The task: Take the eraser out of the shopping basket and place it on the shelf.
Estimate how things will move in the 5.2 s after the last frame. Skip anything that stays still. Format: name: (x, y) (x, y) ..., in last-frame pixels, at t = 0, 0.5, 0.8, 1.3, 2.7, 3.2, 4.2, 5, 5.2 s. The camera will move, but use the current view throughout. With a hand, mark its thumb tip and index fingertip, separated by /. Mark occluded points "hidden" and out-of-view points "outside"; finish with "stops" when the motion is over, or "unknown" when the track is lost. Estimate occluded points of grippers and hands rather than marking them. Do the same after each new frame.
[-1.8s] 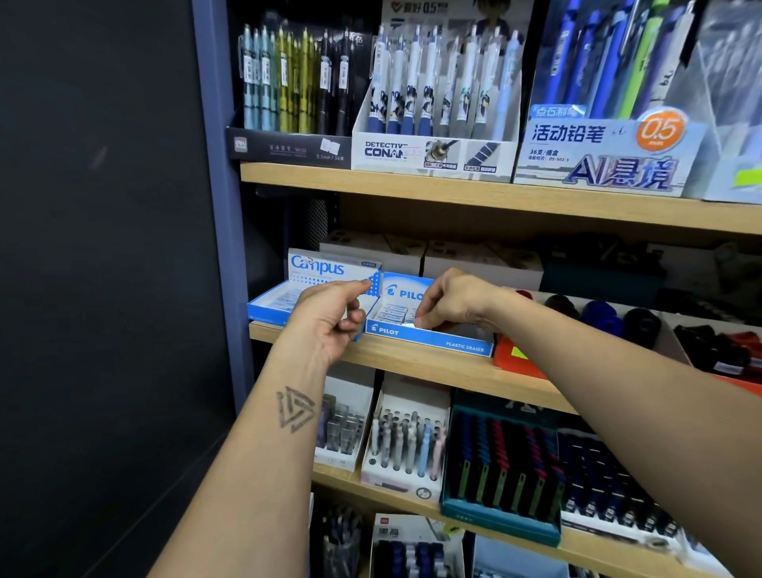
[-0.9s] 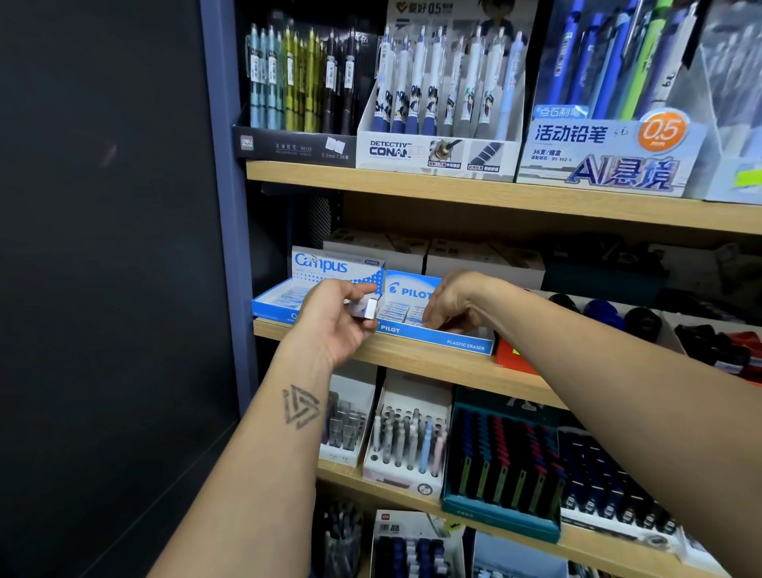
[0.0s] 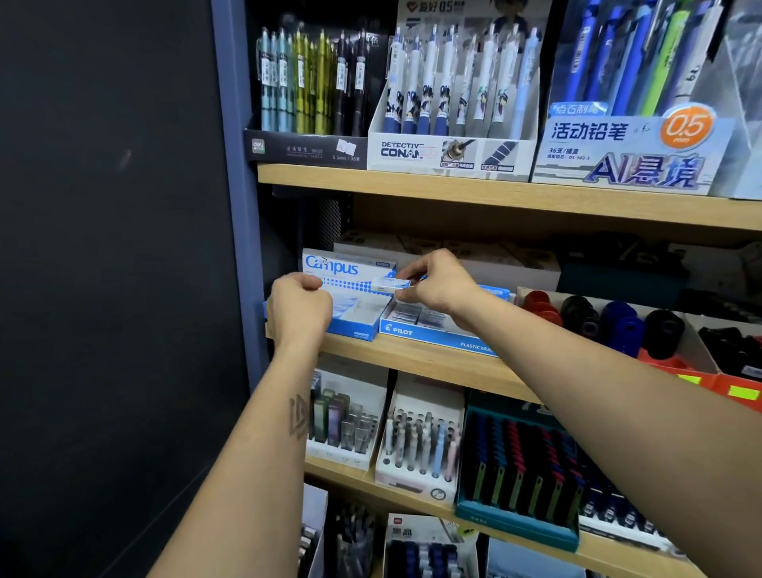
white and blue Campus eraser: (391, 285) (367, 301) hidden hidden hidden hidden hidden hidden hidden
left hand: (310, 303)/(315, 280) (314, 333)/(337, 300) (329, 339)/(345, 315) (366, 317)/(376, 290) outside outside outside outside outside
right hand: (394, 295)/(398, 282) (384, 296)/(383, 285) (388, 292)/(385, 277) (401, 300)/(385, 296) outside outside outside outside outside

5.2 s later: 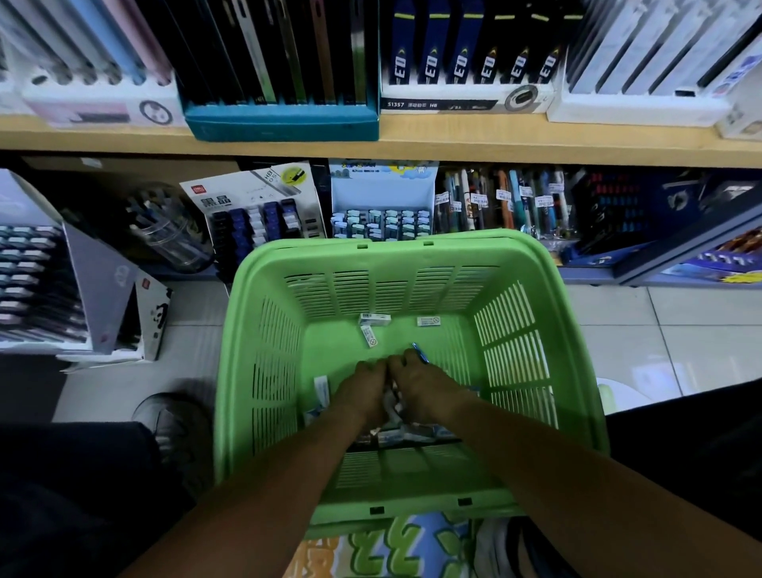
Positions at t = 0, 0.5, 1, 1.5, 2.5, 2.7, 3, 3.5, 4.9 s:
handful of wrapped erasers: (392, 405) (373, 367) (359, 346) (296, 260) hidden hidden hidden hidden hidden
left hand: (386, 417)/(386, 370) (365, 389)/(383, 361) (379, 322)/(377, 321) (325, 208)/(337, 218) unknown
right hand: (400, 405)/(389, 364) (386, 389)/(374, 362) (372, 363)/(361, 327) (324, 262)/(311, 225) unknown

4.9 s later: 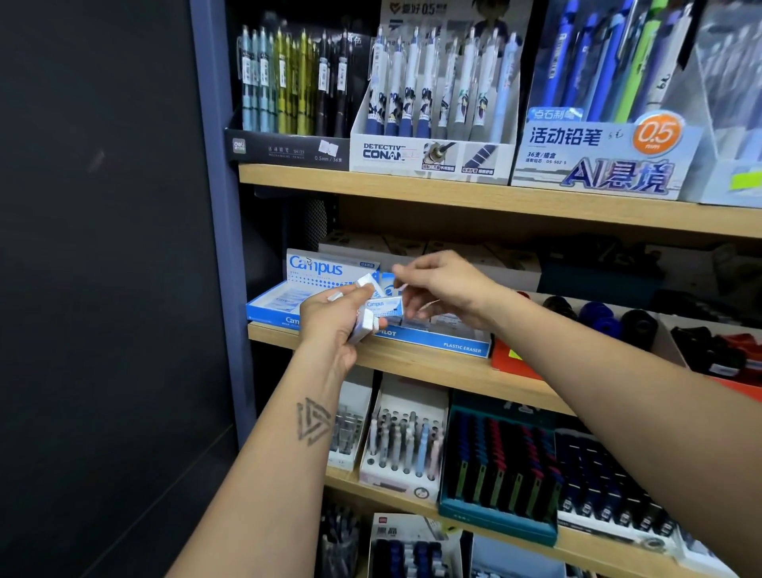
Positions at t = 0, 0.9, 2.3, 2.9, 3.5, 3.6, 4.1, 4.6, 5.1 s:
handful of wrapped erasers: (368, 311) (265, 301) (313, 322) (313, 320) (349, 329) (363, 331) (404, 336) (379, 326) (377, 331)
white and blue Campus eraser: (385, 306) (354, 301) hidden hidden hidden hidden hidden hidden hidden
white and blue Campus eraser: (371, 285) (268, 282) (347, 282) hidden hidden hidden hidden hidden hidden
small white Pilot eraser: hidden hidden hidden (323, 295) (381, 291) (394, 290) (422, 287) (437, 325) hidden
left hand: (376, 289)/(367, 291) (269, 277)/(266, 282) (316, 289)/(321, 294) (317, 295)/(324, 295) (368, 297)/(367, 304) (384, 300)/(383, 306) (428, 307)/(423, 308) (386, 298)/(392, 305) (380, 301)/(383, 298)
right hand: (392, 282)/(396, 291) (363, 298)/(371, 295) (354, 290)/(356, 282) (357, 303)/(354, 302) (395, 292)/(388, 277) (407, 294)/(400, 275) (416, 292)/(421, 280) (446, 319)/(443, 317) (374, 316)/(361, 296)

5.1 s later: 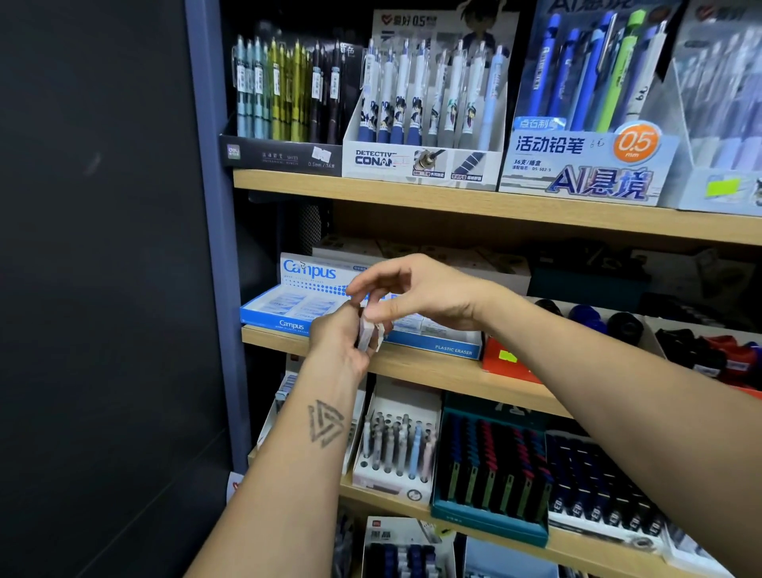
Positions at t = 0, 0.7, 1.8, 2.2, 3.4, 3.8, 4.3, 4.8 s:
handful of wrapped erasers: (369, 334) (367, 328) (257, 318) (279, 307) (366, 326) hidden hidden hidden
white and blue Campus eraser: hidden (385, 300) (340, 301) hidden hidden hidden hidden hidden
small white Pilot eraser: hidden hidden hidden hidden (384, 287) (438, 323) hidden hidden
white and blue Campus eraser: hidden hidden hidden hidden (371, 332) (367, 322) (371, 320) (354, 304)
left hand: (372, 304)/(375, 302) (376, 294)/(380, 310) (249, 289)/(253, 301) (285, 293)/(284, 294) (378, 296)/(384, 304) (366, 292)/(377, 302) (361, 289)/(378, 298) (318, 294)/(328, 296)
right hand: (365, 318)/(353, 299) (396, 300)/(389, 280) (346, 303)/(353, 299) (341, 323)/(348, 318) (394, 299)/(387, 276) (433, 319)/(431, 309) (424, 311)/(424, 312) (364, 300)/(362, 281)

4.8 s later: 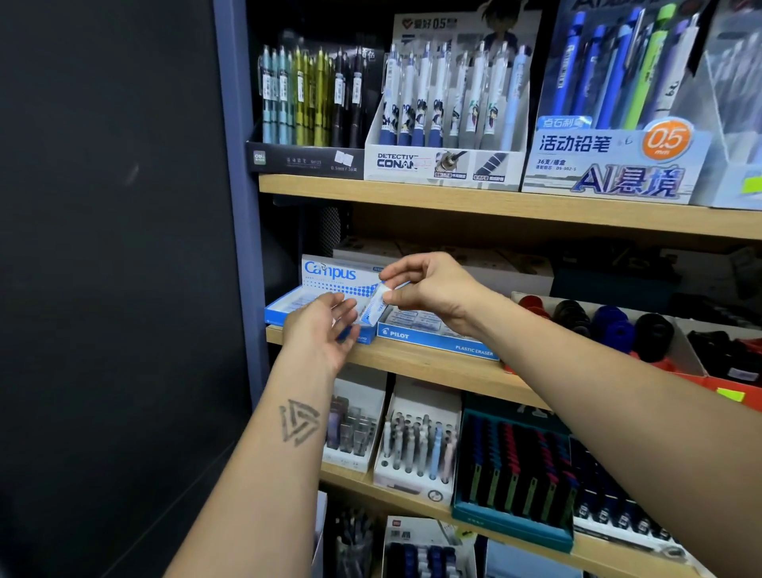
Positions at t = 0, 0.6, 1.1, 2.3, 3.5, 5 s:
white and blue Campus eraser: (375, 305) (336, 282) (349, 316) hidden hidden hidden
small white Pilot eraser: hidden (298, 302) (295, 314) (305, 312) (447, 313) hidden
left hand: (339, 295)/(349, 297) (332, 287)/(339, 293) (289, 305)/(306, 302) (299, 300)/(301, 303) (391, 322)/(411, 303) outside
right hand: (384, 301)/(382, 282) (341, 296)/(340, 281) (364, 317)/(360, 315) (356, 322)/(354, 318) (449, 312)/(454, 303) outside

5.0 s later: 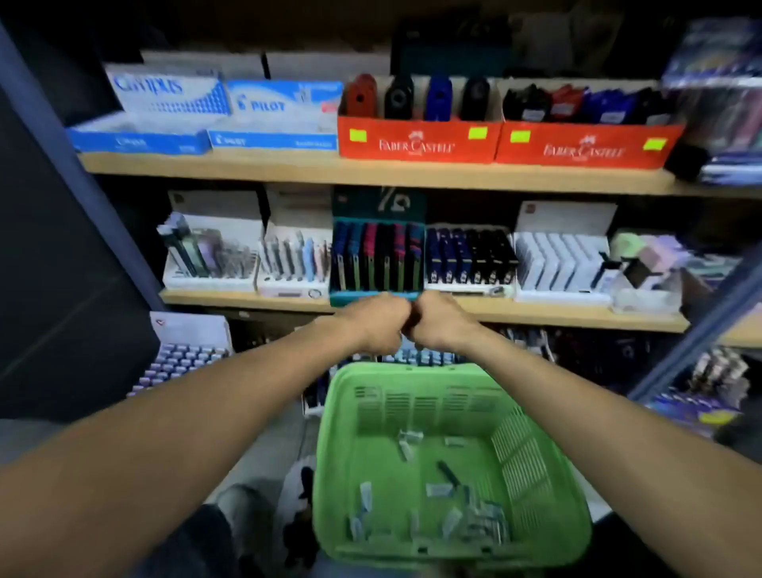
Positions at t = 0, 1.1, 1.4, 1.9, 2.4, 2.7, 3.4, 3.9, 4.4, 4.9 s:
handful of wrapped erasers: (452, 510) (452, 510) (452, 510) (452, 510) (418, 473) (415, 470) (403, 454) (399, 456) (411, 434) (405, 371)
left hand: (389, 334)/(397, 336) (389, 544)/(384, 485) (404, 554)/(396, 497) (390, 528)/(392, 481) (412, 500)/(418, 476) (414, 462)/(420, 477) (401, 465)/(402, 456) (397, 478)/(403, 462) (413, 435)/(418, 438) (407, 367)/(409, 366)
right hand: (416, 330)/(419, 337) (480, 544)/(479, 504) (460, 546)/(466, 510) (443, 521)/(443, 490) (424, 501)/(413, 477) (429, 489)/(409, 469) (440, 460)/(433, 450) (424, 498)/(415, 478) (413, 455)/(412, 429) (408, 386)/(414, 369)

